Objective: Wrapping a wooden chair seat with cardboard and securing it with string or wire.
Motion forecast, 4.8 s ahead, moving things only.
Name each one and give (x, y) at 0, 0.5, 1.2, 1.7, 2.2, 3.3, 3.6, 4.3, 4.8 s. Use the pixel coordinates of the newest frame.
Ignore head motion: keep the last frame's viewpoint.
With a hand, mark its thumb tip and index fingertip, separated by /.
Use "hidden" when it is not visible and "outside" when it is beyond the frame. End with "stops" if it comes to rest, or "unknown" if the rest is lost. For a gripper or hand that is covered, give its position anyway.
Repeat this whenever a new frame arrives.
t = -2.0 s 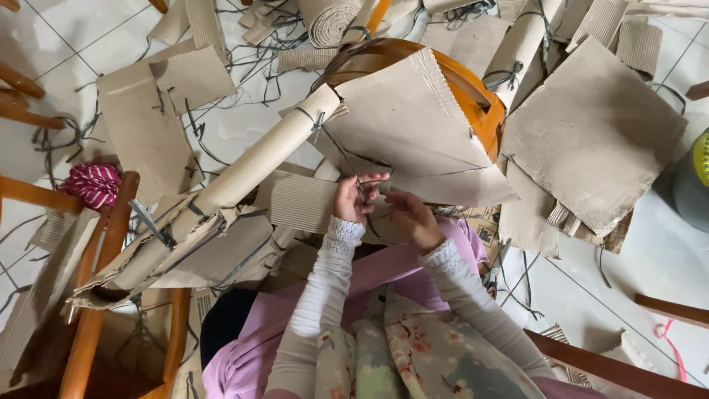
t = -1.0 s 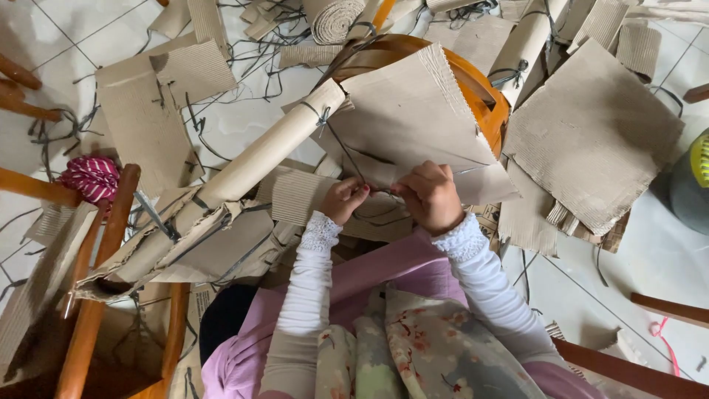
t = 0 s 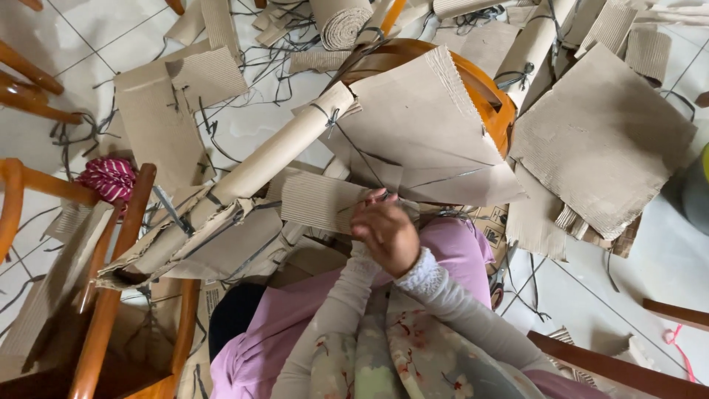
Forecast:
dark grey tying string: (385, 191) (380, 187) (398, 152) (409, 157) (407, 147) (403, 149) (407, 152) (411, 151) (416, 152)
left hand: (361, 216)/(380, 190) (367, 188)/(372, 177) (354, 140)/(357, 142) (385, 173)/(387, 172) (381, 160)/(376, 164) (381, 143)/(377, 143) (369, 145)/(371, 147) (381, 157)/(385, 164) (387, 159)/(391, 165)
right hand: (369, 214)/(374, 219) (385, 194)/(384, 195) (434, 165)/(427, 168) (429, 159)/(423, 163) (432, 154)/(426, 160) (432, 158)/(426, 165) (434, 159)/(430, 166) (450, 153)/(442, 157) (457, 158)/(448, 163)

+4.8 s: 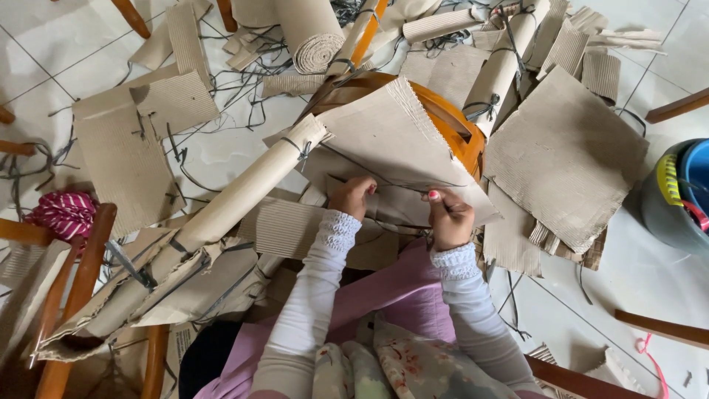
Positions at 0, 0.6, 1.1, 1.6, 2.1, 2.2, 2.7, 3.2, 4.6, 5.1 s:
left hand: (366, 191)/(369, 197) (402, 210)/(409, 219) (399, 201)/(416, 216) (392, 206)/(394, 214) (405, 190)/(399, 183) (404, 189)/(398, 182) (394, 186)/(393, 186) (384, 189)/(387, 190) (388, 195)/(393, 184) (391, 194)/(396, 190)
right hand: (435, 193)/(426, 198) (400, 226)/(396, 234) (392, 236)/(390, 242) (402, 194)/(400, 191) (407, 193)/(405, 187) (404, 195)/(403, 188) (405, 194)/(404, 188) (424, 193)/(415, 193) (396, 192)/(398, 182) (402, 192)/(405, 187)

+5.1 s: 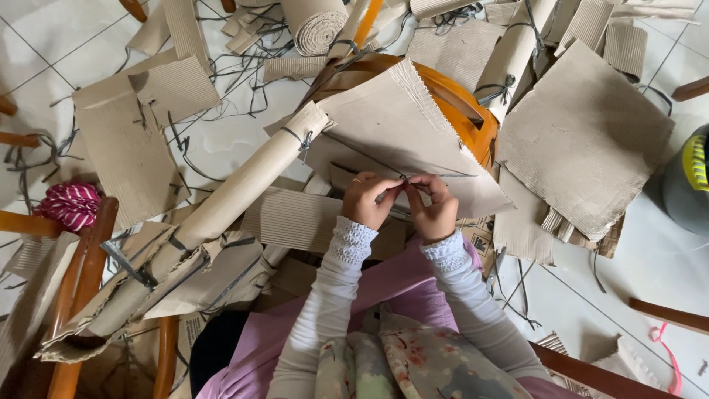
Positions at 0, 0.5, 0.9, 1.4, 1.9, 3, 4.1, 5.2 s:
dark grey tying string: (403, 178) (398, 175) (401, 162) (401, 162) (401, 162) (396, 172) (403, 176) (402, 176)
black-handled scissors: hidden hidden hidden (486, 294) (497, 279) (457, 277) (431, 247) (404, 262)
left hand: (397, 185)/(402, 181) (373, 171)/(371, 167) (369, 177)/(368, 168) (435, 248)/(440, 241) (451, 265)/(454, 262) (378, 201)/(389, 201) (369, 205)/(379, 200) (365, 230)/(373, 226)
right hand: (409, 183)/(411, 178) (433, 183)/(428, 185) (434, 214)/(440, 200) (494, 254)/(494, 249) (483, 291)/(483, 297) (454, 319)/(450, 298) (434, 270)/(421, 265) (415, 270)/(427, 280)

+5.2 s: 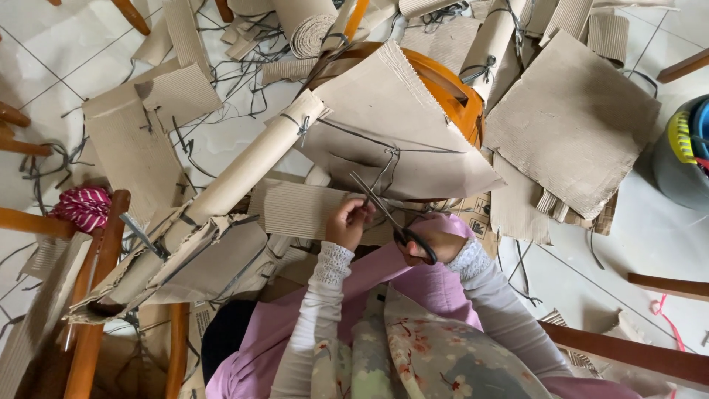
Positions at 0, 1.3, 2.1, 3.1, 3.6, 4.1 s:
dark grey tying string: (393, 153) (390, 162) (395, 169) (397, 179) (382, 178) (379, 179)
black-handled scissors: (397, 226) (435, 234) (471, 264) (491, 264) stops
left hand: (361, 209)/(369, 205) (375, 164)/(378, 165) (411, 176)/(420, 175) (388, 181)/(385, 163) (350, 173)/(354, 171) (338, 185)/(340, 187)
right hand: (409, 240)/(422, 252) (436, 269)/(447, 260) (464, 292)/(468, 272) (389, 182)/(394, 184) (395, 187)/(395, 187) (410, 177)/(407, 174)

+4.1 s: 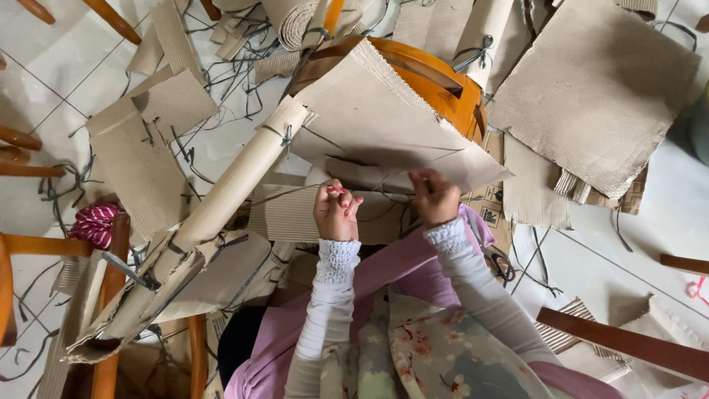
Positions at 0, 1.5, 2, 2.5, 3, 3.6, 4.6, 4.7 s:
dark grey tying string: (377, 184) (406, 187) (410, 184) (406, 181) (408, 175) (395, 164) (396, 143) (396, 143)
black-handled scissors: (500, 262) (500, 262) (500, 262) (500, 262) (500, 262) (500, 262) (492, 258) (487, 250)
left hand: (335, 192)/(337, 195) (373, 205)/(393, 190) (412, 178)/(408, 171) (403, 175)/(392, 170) (403, 183)/(405, 170) (369, 166)/(368, 159) (433, 216)/(434, 199) (438, 219)/(439, 203)
right hand: (411, 176)/(408, 174) (414, 188)/(411, 188) (410, 191)/(411, 187) (408, 182)/(407, 184) (409, 173)/(409, 179) (423, 174)/(424, 177) (502, 249)/(504, 250) (490, 260)/(497, 262)

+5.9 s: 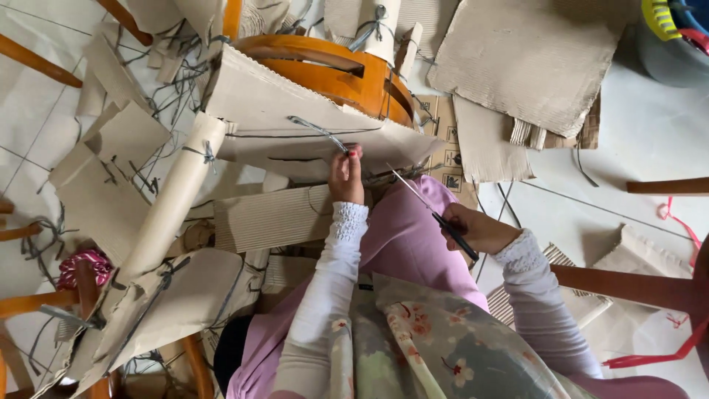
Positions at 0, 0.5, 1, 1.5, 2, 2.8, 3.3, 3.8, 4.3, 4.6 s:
black-handled scissors: (438, 217) (387, 198) (374, 190) (372, 198) (368, 193) (375, 197) (469, 214) (447, 226) (447, 226) hidden
short grey string piece: hidden hidden hidden hidden hidden (325, 173) (309, 179) (309, 200) (330, 203) (312, 184)
left hand: (353, 151)/(351, 151) (338, 169)/(352, 177) (333, 171)/(343, 187) (338, 174)/(343, 193) (332, 176)/(339, 194) (324, 174)/(336, 188) (289, 172)/(288, 168) (282, 191)/(277, 193) (340, 213)/(343, 210) (333, 204)/(350, 200)
right hand: (438, 248)/(441, 228) (383, 220)/(395, 212) (386, 191)/(407, 213) (372, 223)/(391, 218) (377, 191)/(397, 214) (380, 209)/(403, 225) (464, 234)/(480, 244) (354, 218)/(345, 196) (341, 214)/(340, 220) (456, 175)/(438, 170)

